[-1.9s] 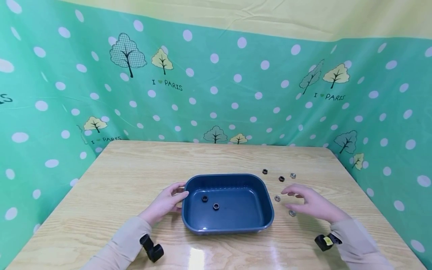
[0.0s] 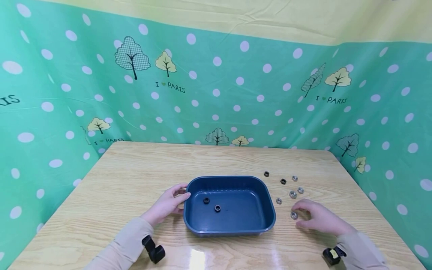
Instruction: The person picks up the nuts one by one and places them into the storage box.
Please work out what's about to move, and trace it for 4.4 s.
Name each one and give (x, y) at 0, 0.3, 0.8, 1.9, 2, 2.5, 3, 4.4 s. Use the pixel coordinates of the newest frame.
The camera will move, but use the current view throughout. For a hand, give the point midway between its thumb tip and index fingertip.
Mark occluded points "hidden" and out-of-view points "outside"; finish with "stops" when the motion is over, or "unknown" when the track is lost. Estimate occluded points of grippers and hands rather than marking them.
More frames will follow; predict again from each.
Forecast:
silver hex nut: (294, 215) (294, 215) (294, 215) (295, 215) (295, 214) (294, 210) (292, 206) (277, 187)
right hand: (291, 221) (291, 222) (292, 221) (293, 221) (293, 220) (293, 215) (292, 211) (277, 191)

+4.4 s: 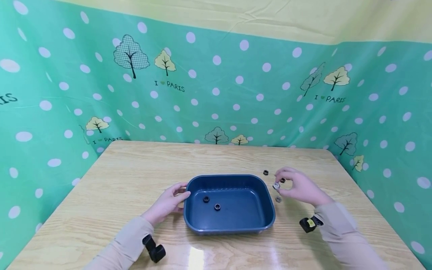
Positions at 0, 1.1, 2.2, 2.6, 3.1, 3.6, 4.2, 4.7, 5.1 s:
silver hex nut: (277, 186) (240, 181) (204, 193) (203, 199) (202, 205) (202, 209) (202, 214) stops
right hand: (276, 189) (238, 184) (202, 197) (200, 203) (200, 207) (199, 213) (200, 216) stops

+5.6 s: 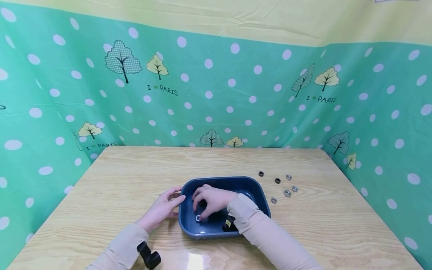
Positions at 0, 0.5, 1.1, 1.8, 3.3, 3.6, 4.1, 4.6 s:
right hand: (193, 218) (193, 212) (196, 200) (209, 196) (254, 193) (261, 192) (268, 194) (273, 200)

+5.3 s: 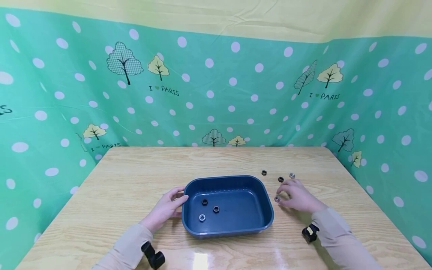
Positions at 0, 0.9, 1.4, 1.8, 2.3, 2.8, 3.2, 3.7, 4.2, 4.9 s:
silver hex nut: (277, 199) (277, 199) (277, 199) (276, 198) (276, 195) (276, 192) (277, 188) (275, 184) (273, 182) (261, 177)
right hand: (277, 200) (277, 203) (277, 202) (276, 202) (275, 198) (276, 195) (276, 191) (276, 186) (273, 184) (262, 180)

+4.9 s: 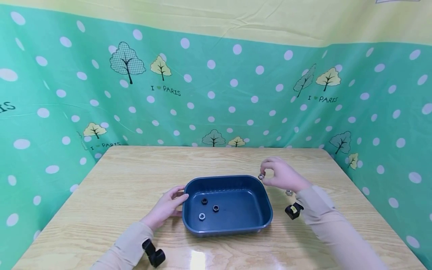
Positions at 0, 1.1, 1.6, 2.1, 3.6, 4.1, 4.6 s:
silver hex nut: (261, 177) (233, 176) (223, 180) (216, 185) (215, 206) (216, 213) (216, 215)
right hand: (262, 179) (232, 179) (222, 184) (214, 189) (213, 210) (215, 217) (216, 219)

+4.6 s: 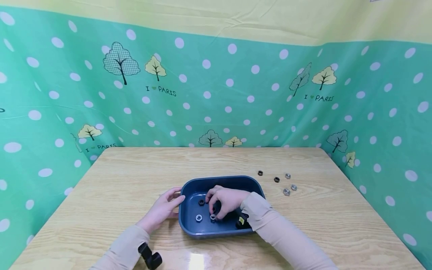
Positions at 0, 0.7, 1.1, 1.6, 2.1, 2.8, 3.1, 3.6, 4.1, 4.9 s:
right hand: (212, 220) (211, 222) (210, 221) (208, 215) (208, 206) (221, 192) (231, 189) (246, 193) (260, 194) (283, 194)

